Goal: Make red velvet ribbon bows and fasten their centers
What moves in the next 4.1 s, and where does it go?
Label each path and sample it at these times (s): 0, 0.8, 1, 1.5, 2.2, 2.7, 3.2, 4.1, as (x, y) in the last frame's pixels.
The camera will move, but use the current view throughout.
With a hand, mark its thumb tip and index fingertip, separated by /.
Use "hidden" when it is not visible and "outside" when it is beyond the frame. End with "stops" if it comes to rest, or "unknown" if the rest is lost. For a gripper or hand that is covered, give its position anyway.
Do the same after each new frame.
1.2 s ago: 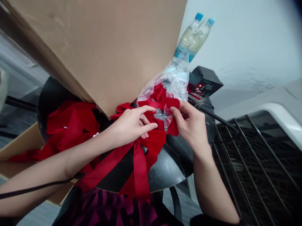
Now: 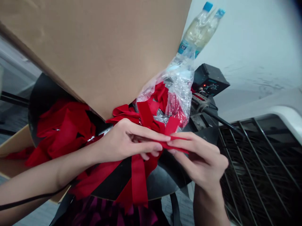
red velvet bow: (137, 157) (137, 157) (137, 157) (136, 144) (155, 199) (154, 182) (153, 176) (151, 170)
short red velvet strip: (170, 144) (164, 138) (166, 142) (192, 139) (169, 178) (153, 170) (155, 170) (153, 163)
left hand: (162, 148)/(170, 139) (160, 141)/(161, 135) (160, 144)/(161, 139) (134, 143)/(136, 137) (133, 184)/(159, 208) (148, 189)/(150, 163) (155, 177)/(134, 168) (152, 166)/(132, 163)
right hand: (170, 149)/(168, 143) (170, 140)/(170, 130) (163, 145)/(162, 132) (196, 144)/(196, 148) (173, 186)/(171, 189) (159, 178)/(156, 182) (154, 176)/(155, 173) (154, 168)/(157, 167)

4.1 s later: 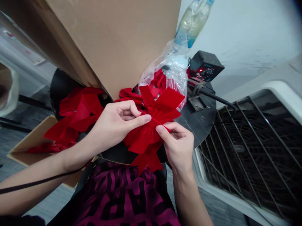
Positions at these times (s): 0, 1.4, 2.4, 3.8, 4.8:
red velvet bow: (153, 124) (156, 124) (158, 126) (142, 113) (141, 123)
short red velvet strip: (155, 122) (159, 126) (160, 127) (149, 125) (149, 126)
left hand: (154, 123)/(138, 121) (157, 130)/(153, 121) (155, 116)/(149, 132) (146, 113)/(135, 116) (143, 121)/(142, 119)
right hand: (156, 126)/(158, 129) (160, 129)/(166, 131) (161, 134)/(161, 133) (148, 133)/(153, 136) (157, 135)/(150, 126)

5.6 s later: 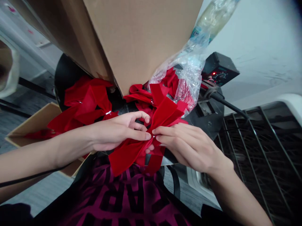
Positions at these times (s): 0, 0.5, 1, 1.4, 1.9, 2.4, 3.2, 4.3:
red velvet bow: (153, 135) (148, 138) (154, 132) (155, 130) (159, 122) (151, 106) (156, 106) (158, 106)
short red velvet strip: (154, 134) (149, 135) (153, 130) (154, 129) (160, 121) (150, 104) (155, 105) (158, 104)
left hand: (156, 137)/(149, 124) (155, 140)/(150, 120) (160, 139)/(160, 114) (162, 138)/(163, 116) (161, 121)/(160, 106) (153, 109)/(148, 94) (157, 109)/(152, 94) (160, 111)/(148, 95)
right hand: (164, 143)/(159, 143) (153, 139)/(152, 137) (155, 132)/(157, 128) (158, 128)/(154, 125) (164, 128)/(164, 125) (163, 124)/(161, 122) (174, 122)/(170, 124) (162, 117)/(159, 118)

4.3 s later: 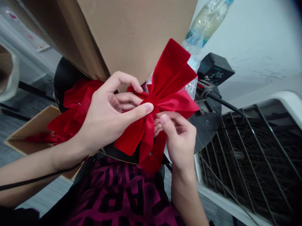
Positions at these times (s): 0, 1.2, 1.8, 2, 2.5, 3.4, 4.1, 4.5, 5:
red velvet bow: (154, 104) (154, 104) (162, 111) (162, 108) (160, 106) (153, 108) (152, 109) stops
short red velvet strip: (153, 102) (154, 102) (161, 112) (161, 109) (159, 106) (152, 108) stops
black soldering iron: (220, 100) (220, 100) (220, 100) (220, 100) (234, 102) (189, 119) (184, 120) (183, 121) (185, 127)
left hand: (155, 109)/(143, 94) (155, 110)/(147, 98) (158, 111)/(162, 110) (159, 109)/(164, 106) (154, 106)/(161, 105) (151, 109)/(157, 105) (149, 110)/(155, 106) stops
right hand: (158, 115)/(156, 116) (165, 112)/(164, 117) (192, 110)/(179, 123) (217, 99)/(215, 103) (227, 100)/(230, 100) (179, 118)/(181, 111) (170, 117)/(173, 112) (168, 117)/(171, 111) (173, 121)/(174, 116)

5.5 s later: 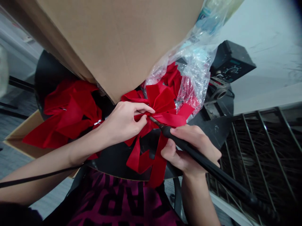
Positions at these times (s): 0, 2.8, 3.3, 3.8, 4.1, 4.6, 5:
black soldering iron: (189, 148) (237, 104) stops
red velvet bow: hidden (147, 102) (155, 113) hidden hidden (143, 179) (160, 139)
short red velvet strip: hidden hidden hidden hidden hidden (173, 134) (199, 117)
right hand: (167, 137)/(172, 134) (154, 96)/(151, 81) (156, 105)/(156, 97) unknown

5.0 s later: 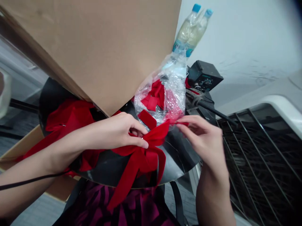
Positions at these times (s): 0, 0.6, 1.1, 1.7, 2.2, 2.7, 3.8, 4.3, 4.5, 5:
red velvet bow: (144, 143) (140, 136) (140, 136) (141, 136) (150, 140) (154, 140) (156, 131) (155, 137) (156, 135) (159, 137)
short red velvet strip: (178, 123) (156, 120) (154, 121) (158, 133) (150, 134) (153, 134) (157, 128) (157, 136) (158, 134) (161, 137)
left hand: (151, 149)/(144, 147) (156, 127)/(156, 120) (152, 125)/(153, 113) (145, 140)/(145, 129) (152, 146)/(153, 129) (153, 146)/(152, 129) (154, 131)/(150, 123) (154, 139)/(147, 129) (154, 136)/(154, 131) (154, 142)/(149, 121)
right hand: (178, 126)/(177, 124) (169, 128)/(166, 103) (159, 126)/(162, 123) (160, 136)/(159, 135) (152, 140)/(151, 140) (155, 139)/(155, 142) (159, 133)/(163, 135) (159, 140)/(163, 141) (160, 137)/(164, 139) (161, 141)/(164, 140)

